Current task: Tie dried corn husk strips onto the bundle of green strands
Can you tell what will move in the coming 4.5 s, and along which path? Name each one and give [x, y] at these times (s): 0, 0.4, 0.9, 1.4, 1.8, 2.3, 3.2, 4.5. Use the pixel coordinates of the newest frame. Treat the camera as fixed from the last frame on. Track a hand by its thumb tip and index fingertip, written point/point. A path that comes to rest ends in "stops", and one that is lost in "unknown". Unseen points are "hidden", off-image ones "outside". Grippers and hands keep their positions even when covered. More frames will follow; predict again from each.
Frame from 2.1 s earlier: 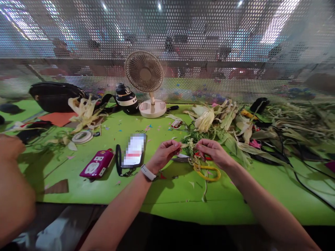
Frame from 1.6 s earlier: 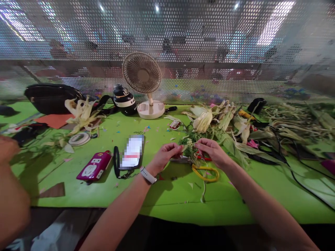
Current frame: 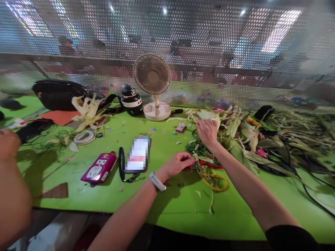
scissors with red and yellow handles: [208, 172] [208, 172] [208, 172] [208, 172] [208, 172] [208, 172] [206, 169] [199, 163]
bundle of green strands: [200, 151] [205, 149] [202, 148] [204, 149] [203, 150] [206, 147] [203, 148] [203, 148]
left hand: [198, 161]/[194, 166] [196, 158]/[192, 161] [190, 151]/[190, 152] [193, 152]/[191, 154] [195, 155]/[193, 156] [194, 155]/[192, 154] [183, 142]/[180, 140] [173, 137]/[172, 134]
right hand: [198, 124]/[197, 126] [210, 128]/[208, 129] [208, 128]/[203, 127] [218, 141]/[215, 142] [197, 151]/[194, 152] [196, 153]/[194, 155] [215, 175]/[210, 166] [192, 167]/[198, 171]

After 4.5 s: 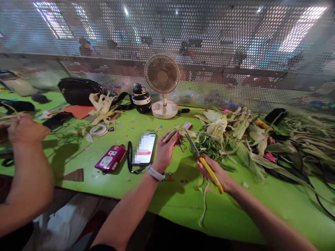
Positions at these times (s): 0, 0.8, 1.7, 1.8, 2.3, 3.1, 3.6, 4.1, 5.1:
scissors with red and yellow handles: [202, 160] [206, 160] [216, 154] [219, 153] [228, 148] [207, 166] [207, 165] [209, 164] [217, 160]
left hand: [179, 134]/[178, 131] [181, 136]/[180, 133] [190, 143]/[187, 139] [195, 148]/[192, 143] [195, 148]/[194, 145] [183, 137]/[183, 138] [190, 143]/[189, 143] [184, 139]/[183, 139] [176, 137]/[177, 136]
right hand: [195, 164]/[201, 169] [198, 164]/[205, 170] [198, 161]/[205, 158] [197, 160]/[207, 157] [207, 152]/[216, 152] [198, 169]/[205, 173] [197, 167]/[204, 173] [198, 165]/[204, 172] [204, 157]/[208, 164]

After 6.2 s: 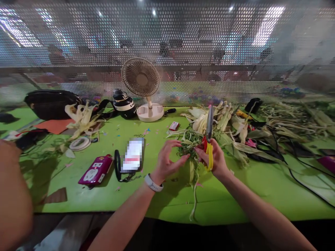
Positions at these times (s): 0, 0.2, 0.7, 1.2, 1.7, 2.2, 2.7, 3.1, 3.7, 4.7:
scissors with red and yellow handles: [208, 143] [202, 148] [202, 145] [197, 150] [195, 155] [195, 155] [196, 155] [195, 156] [193, 162] [194, 159]
left hand: [186, 155]/[183, 147] [188, 156]/[189, 148] [179, 145]/[179, 142] [176, 143]/[174, 140] [172, 140]/[170, 138] [174, 141]/[173, 139] [175, 142]/[173, 139] [174, 142]/[173, 140] [176, 141]/[175, 139] [186, 147]/[188, 154]
right hand: [194, 151]/[203, 145] [190, 154]/[199, 149] [195, 149]/[202, 147] [192, 154]/[199, 153] [189, 161]/[198, 161] [189, 160]/[197, 161] [190, 158]/[196, 163] [189, 158]/[197, 163] [193, 156]/[194, 156] [206, 141]/[207, 143]

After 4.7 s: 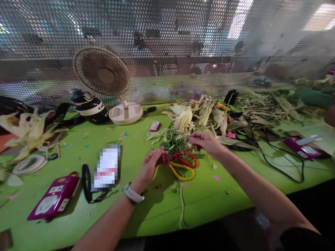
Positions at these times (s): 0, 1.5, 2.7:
left hand: [166, 151]/[170, 158] [181, 169]/[184, 167] [173, 158]/[169, 164]
right hand: [187, 141]/[189, 142] [170, 131]/[170, 127] [178, 126]/[181, 125]

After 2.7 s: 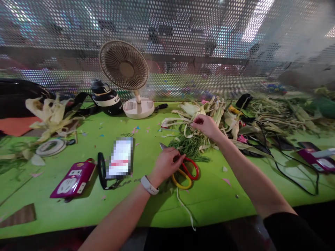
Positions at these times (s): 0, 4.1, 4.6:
left hand: [184, 155]/[180, 161] [139, 234]/[148, 231] [180, 180]/[181, 166]
right hand: [191, 124]/[194, 124] [220, 232]/[224, 243] [182, 162]/[184, 165]

